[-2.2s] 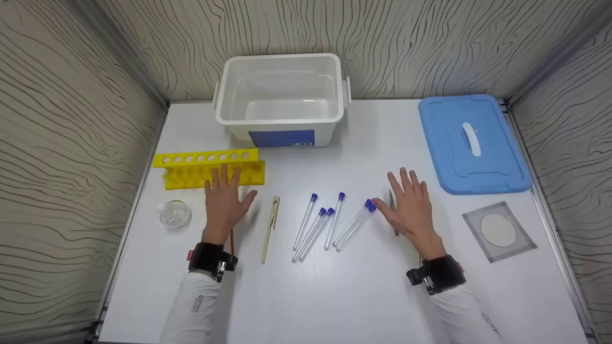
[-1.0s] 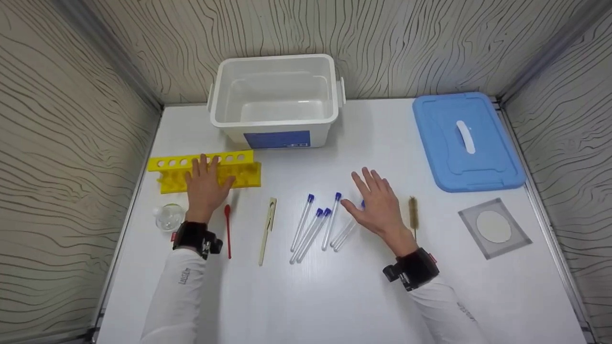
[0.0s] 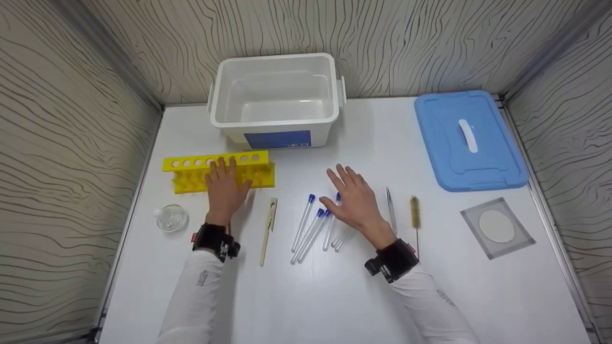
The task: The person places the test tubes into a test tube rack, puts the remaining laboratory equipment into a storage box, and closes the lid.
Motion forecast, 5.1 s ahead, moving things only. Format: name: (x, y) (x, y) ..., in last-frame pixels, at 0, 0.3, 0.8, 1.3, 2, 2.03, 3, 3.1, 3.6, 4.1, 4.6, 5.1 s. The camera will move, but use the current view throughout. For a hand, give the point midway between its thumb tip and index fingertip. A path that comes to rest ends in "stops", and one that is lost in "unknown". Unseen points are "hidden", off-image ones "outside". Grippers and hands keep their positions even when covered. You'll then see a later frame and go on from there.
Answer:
yellow test tube rack: (219, 171) (227, 171) (239, 171) (252, 170) (265, 172) (266, 172) (282, 168) (285, 167) (298, 165) (309, 164) (320, 165) (325, 168)
right hand: (332, 193) (328, 192) (317, 191) (312, 188) (308, 183) (309, 182) (325, 172) (328, 171) (342, 168) (354, 166) (365, 168) (371, 170)

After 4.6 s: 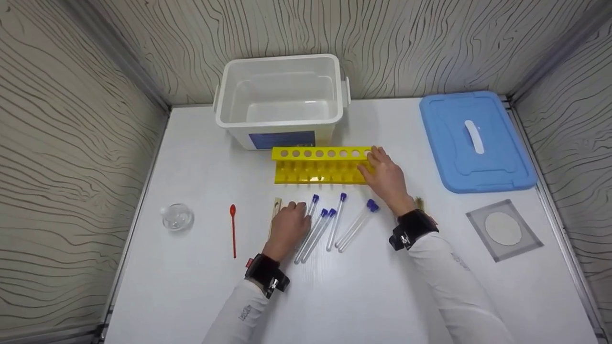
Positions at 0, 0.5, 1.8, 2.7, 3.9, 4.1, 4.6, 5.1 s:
clear test tube with blue cap: (309, 216) (309, 216) (309, 211) (305, 211) (281, 160) (284, 152) (288, 143) (287, 144)
left hand: (314, 221) (318, 218) (316, 218) (315, 214) (293, 163) (295, 155) (297, 146) (297, 146)
right hand: (370, 168) (375, 171) (393, 180) (382, 191) stops

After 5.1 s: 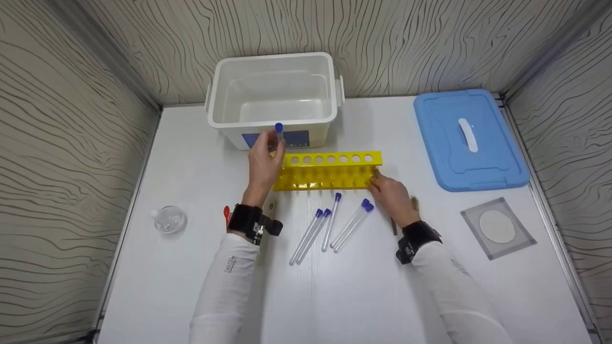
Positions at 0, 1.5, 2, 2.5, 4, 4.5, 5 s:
clear test tube with blue cap: (280, 144) (282, 167) stops
clear test tube with blue cap: (306, 236) (306, 236) (306, 236) (306, 236) (311, 226) (310, 221) (309, 208)
left hand: (290, 146) (290, 164) (281, 175) (304, 206) (321, 229) (323, 224) (323, 210)

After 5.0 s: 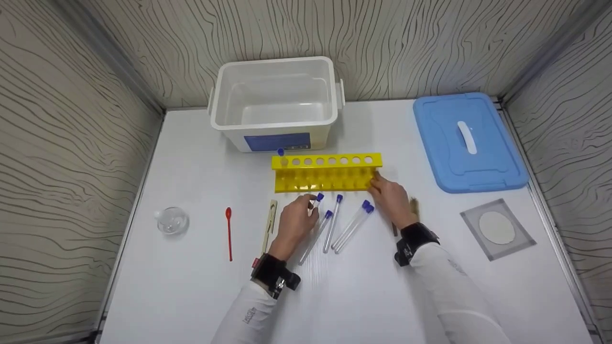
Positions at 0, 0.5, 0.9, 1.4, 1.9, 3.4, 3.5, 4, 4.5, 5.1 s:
clear test tube with blue cap: (310, 209) (306, 183) (299, 166) (297, 158) (296, 162) stops
left hand: (324, 211) (320, 185) (313, 165) (308, 157) (305, 160) (302, 163) (302, 163) (315, 194) (324, 221) (328, 233)

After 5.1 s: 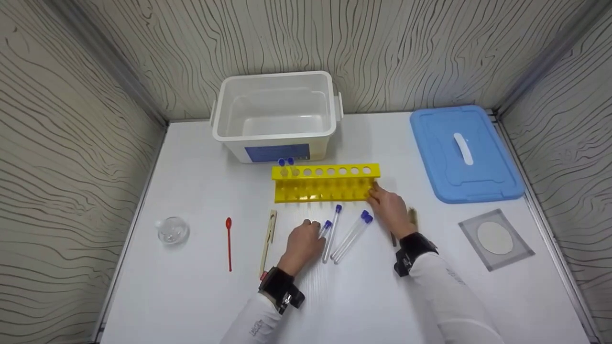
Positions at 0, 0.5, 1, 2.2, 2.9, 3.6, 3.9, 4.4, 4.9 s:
clear test tube with blue cap: (320, 237) (320, 234) (319, 234) (314, 217) (310, 192) (305, 171) (303, 169) (305, 164) (305, 164)
left hand: (327, 243) (327, 242) (326, 241) (324, 221) (321, 195) (317, 174) (315, 170) (314, 165) (315, 163)

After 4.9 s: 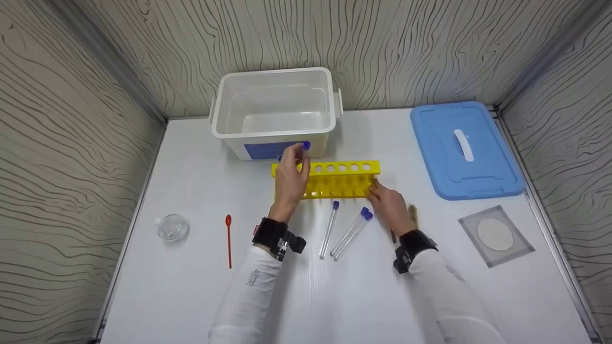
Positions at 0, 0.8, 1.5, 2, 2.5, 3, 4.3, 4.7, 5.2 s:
clear test tube with blue cap: (304, 161) (306, 171) stops
left hand: (314, 159) (315, 169) (315, 169) (313, 171) (309, 175) (303, 188) (291, 201) stops

